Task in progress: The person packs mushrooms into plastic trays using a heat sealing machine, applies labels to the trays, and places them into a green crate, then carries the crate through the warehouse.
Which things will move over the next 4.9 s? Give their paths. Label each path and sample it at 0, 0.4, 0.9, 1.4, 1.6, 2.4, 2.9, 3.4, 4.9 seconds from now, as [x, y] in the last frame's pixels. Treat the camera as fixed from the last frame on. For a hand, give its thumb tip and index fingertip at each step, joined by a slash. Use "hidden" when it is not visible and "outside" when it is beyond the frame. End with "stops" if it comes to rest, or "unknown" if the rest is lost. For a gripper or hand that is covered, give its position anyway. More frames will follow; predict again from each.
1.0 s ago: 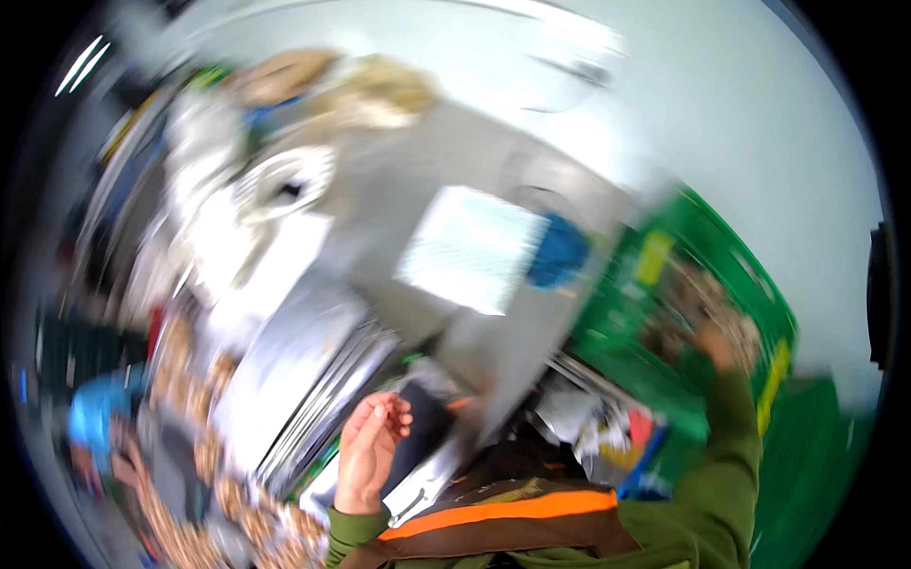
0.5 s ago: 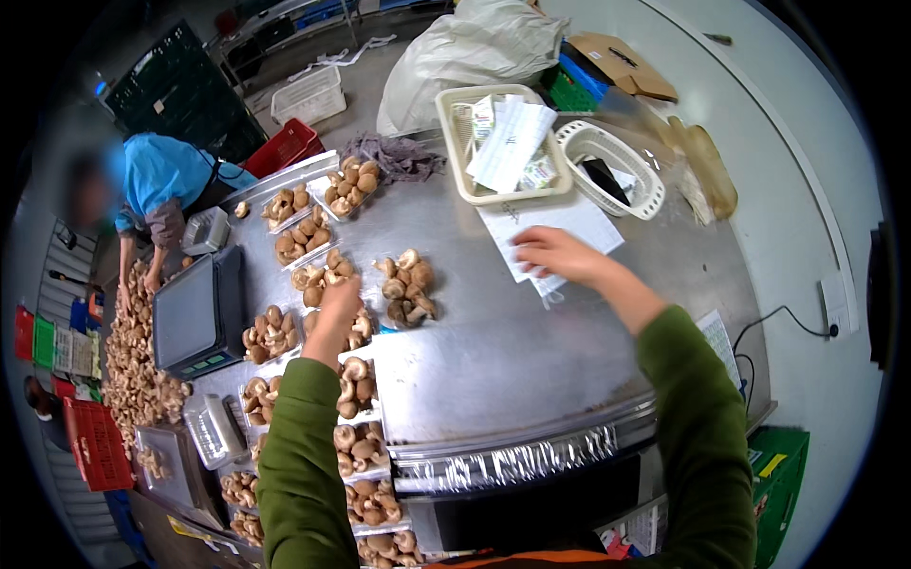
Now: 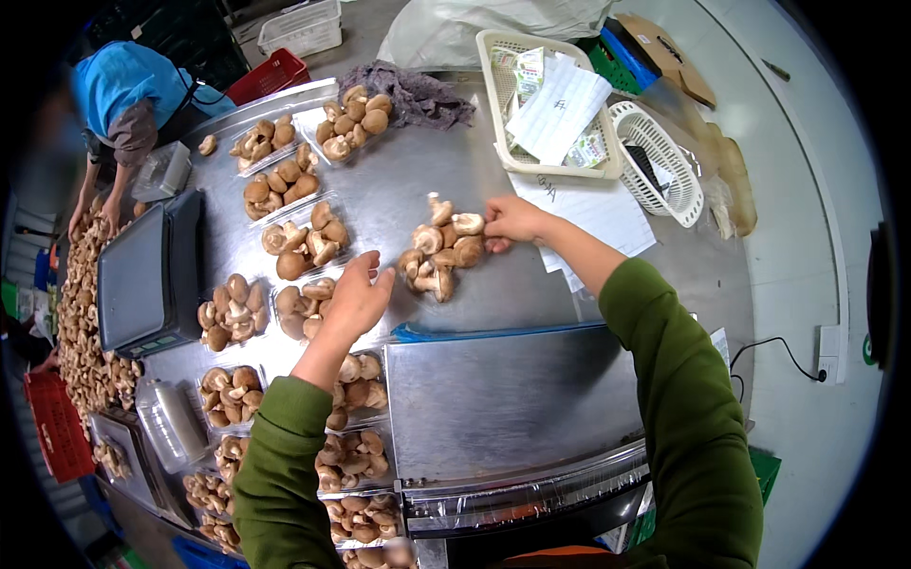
clear tray of mushrooms: [440, 250] [512, 218] [592, 450] [593, 451] [593, 451] [590, 515] [591, 557] outside hidden
clear plastic wrapping film: [530, 501] [530, 501] [530, 501] [560, 512] [663, 507] hidden hidden hidden hidden
left hand: [388, 270]/[373, 252] [437, 224]/[429, 213] [494, 451]/[479, 414] [454, 517]/[433, 540] [411, 558]/[480, 508] [472, 493]/[475, 511] [509, 532]/[485, 547] [642, 567]/outside unknown
right hand: [486, 231]/[489, 229] [557, 236]/[564, 232] [619, 434]/[615, 424] [647, 458]/[651, 469] [777, 356]/[760, 379] [651, 447]/[634, 461] [635, 522]/[627, 526] outside [738, 482]/[737, 477]

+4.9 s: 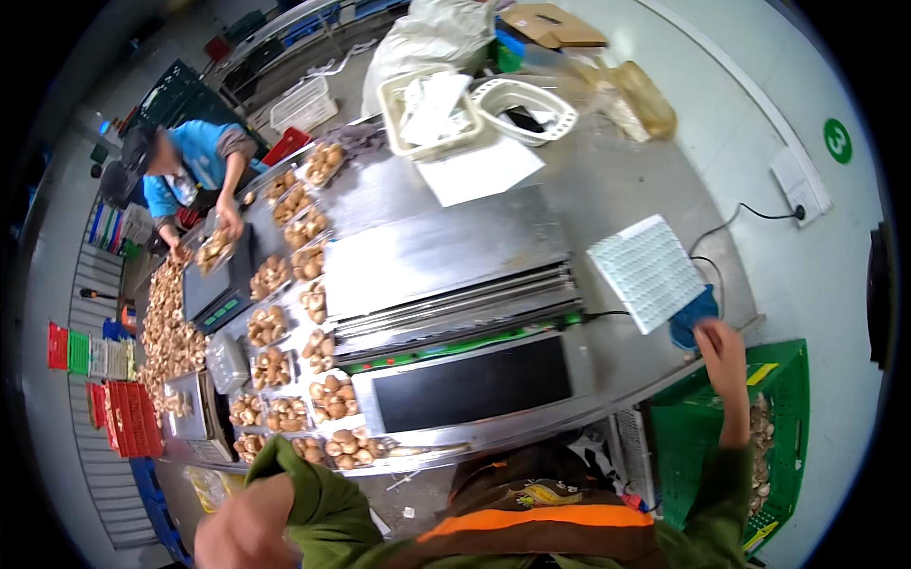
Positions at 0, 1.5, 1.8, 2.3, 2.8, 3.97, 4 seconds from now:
clear tray of mushrooms: hidden [411, 266] [411, 266] [417, 271] [424, 358] [682, 507] [696, 505]
clear plastic wrapping film: hidden [435, 334] [407, 314] hidden hidden hidden hidden
left hand: outside [355, 341]/[341, 349] [319, 323]/[311, 344] [374, 271]/[381, 258] [366, 362]/[376, 380] [687, 482]/[678, 509] [702, 485]/[689, 513]
right hand: [701, 336]/[701, 333] [512, 303]/[532, 303] [502, 281]/[516, 299] [463, 231]/[466, 244] [495, 344]/[497, 367] [679, 534]/[701, 487] [683, 540]/[710, 490]

